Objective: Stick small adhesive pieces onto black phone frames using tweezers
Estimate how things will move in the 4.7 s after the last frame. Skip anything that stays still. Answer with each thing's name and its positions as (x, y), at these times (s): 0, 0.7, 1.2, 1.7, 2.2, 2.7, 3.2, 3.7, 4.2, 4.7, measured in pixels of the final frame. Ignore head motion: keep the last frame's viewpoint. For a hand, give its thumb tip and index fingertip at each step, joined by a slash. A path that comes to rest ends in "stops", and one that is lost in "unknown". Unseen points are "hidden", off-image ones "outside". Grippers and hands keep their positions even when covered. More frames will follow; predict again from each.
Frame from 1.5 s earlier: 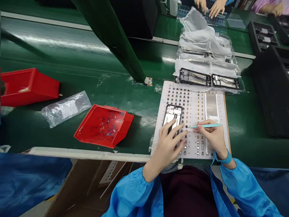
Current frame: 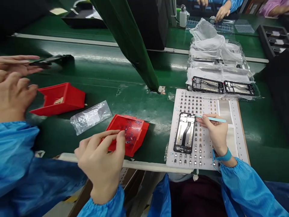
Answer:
light blue tweezers: (211, 119) (207, 117) (208, 117) (235, 126) (245, 125) (243, 124) (243, 125) (245, 125) (221, 116) (207, 115)
silver adhesive strip: hidden hidden hidden hidden hidden hidden (227, 125) (228, 125) (200, 117) (190, 117)
left hand: (123, 132)/(123, 136) (183, 120)/(188, 115) (184, 121)/(190, 115) (183, 121)/(190, 115) (214, 127)/(211, 130) (219, 132)/(223, 128) (218, 134)/(224, 130) (221, 137)/(226, 131) (183, 118)/(188, 112) (183, 120)/(188, 114)
right hand: (202, 115)/(203, 116) (198, 114)/(200, 116) (199, 113)/(200, 116) (223, 122)/(223, 122) (239, 122)/(238, 123) (236, 123)/(235, 123) (235, 123)/(234, 124) (236, 124)/(237, 124) (209, 117)/(210, 117) (199, 114)/(200, 115)

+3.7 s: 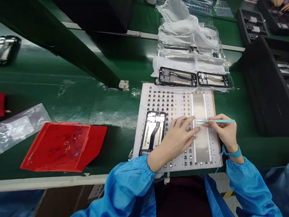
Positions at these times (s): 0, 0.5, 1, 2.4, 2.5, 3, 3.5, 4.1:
light blue tweezers: (216, 121) (183, 116) (175, 114) (175, 119) (173, 120) (172, 119) (171, 122) (168, 129)
silver adhesive strip: (200, 122) (161, 118) (156, 118) stops
left hand: (194, 136)/(199, 129) (147, 120)/(154, 112) (149, 121)/(156, 113) (153, 123)/(161, 113) (150, 122)/(159, 112) (148, 120)/(158, 113) stops
right hand: (208, 120)/(209, 120) (170, 118)/(173, 118) (165, 114)/(168, 113) (167, 120)/(170, 119) (166, 119)/(167, 119) (164, 118)/(164, 118) (163, 120)/(160, 120) (161, 123)/(157, 123)

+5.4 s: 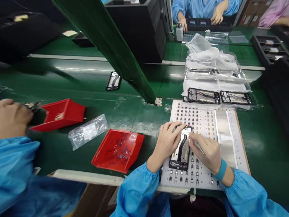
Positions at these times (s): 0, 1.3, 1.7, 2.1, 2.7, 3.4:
light blue tweezers: (199, 146) (271, 146) (271, 145) (269, 145) (268, 144) outside
black phone frame: (182, 148) (182, 143) (204, 82) (201, 83) stops
left hand: (179, 132)/(186, 125) (176, 135)/(192, 136) (201, 91)/(198, 77) (202, 87)/(198, 79) (195, 85)/(191, 81) (189, 82)/(185, 83)
right hand: (192, 138)/(189, 138) (260, 142)/(259, 138) (260, 143)/(259, 138) (258, 142)/(258, 137) (258, 141)/(256, 137) (285, 119)/(277, 118)

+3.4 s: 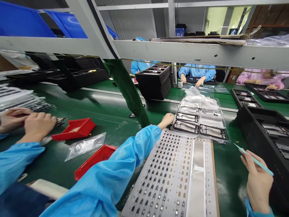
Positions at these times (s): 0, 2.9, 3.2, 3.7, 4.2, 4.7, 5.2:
light blue tweezers: (254, 160) (203, 171) (182, 163) (182, 164) (177, 175) (168, 180) (173, 164)
black phone frame: (133, 115) hidden (155, 177) (155, 177) (150, 180) stops
small black adhesive piece: hidden hidden hidden (169, 166) (158, 177) (149, 175) (162, 160)
right hand: (243, 153)/(243, 152) (193, 169)/(196, 169) (173, 163)/(177, 164) (174, 163)/(177, 164) (170, 175)/(172, 174) (159, 180)/(160, 178) (165, 161)/(168, 163)

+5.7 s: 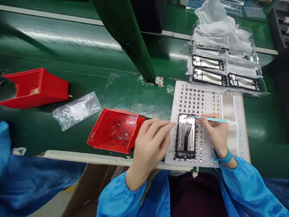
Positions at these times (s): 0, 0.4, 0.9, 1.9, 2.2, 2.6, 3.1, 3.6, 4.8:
light blue tweezers: (211, 119) (210, 118) (241, 124) (247, 123) (247, 123) (261, 128) (209, 115) (209, 116) (208, 119)
silver adhesive strip: hidden hidden hidden (231, 122) (231, 122) (235, 128) (192, 119) stops
left hand: (165, 129)/(175, 123) (182, 124)/(190, 117) (184, 125)/(191, 116) (219, 135)/(228, 127) (219, 134)/(228, 127) (218, 133)/(227, 125) (186, 117)/(190, 114) stops
right hand: (201, 115)/(202, 117) (201, 115)/(202, 116) (229, 120)/(228, 119) (239, 122)/(237, 122) (239, 122)/(237, 121) (245, 125)/(245, 125) (200, 114)/(201, 115) (200, 115)/(201, 116) (199, 119)/(199, 119)

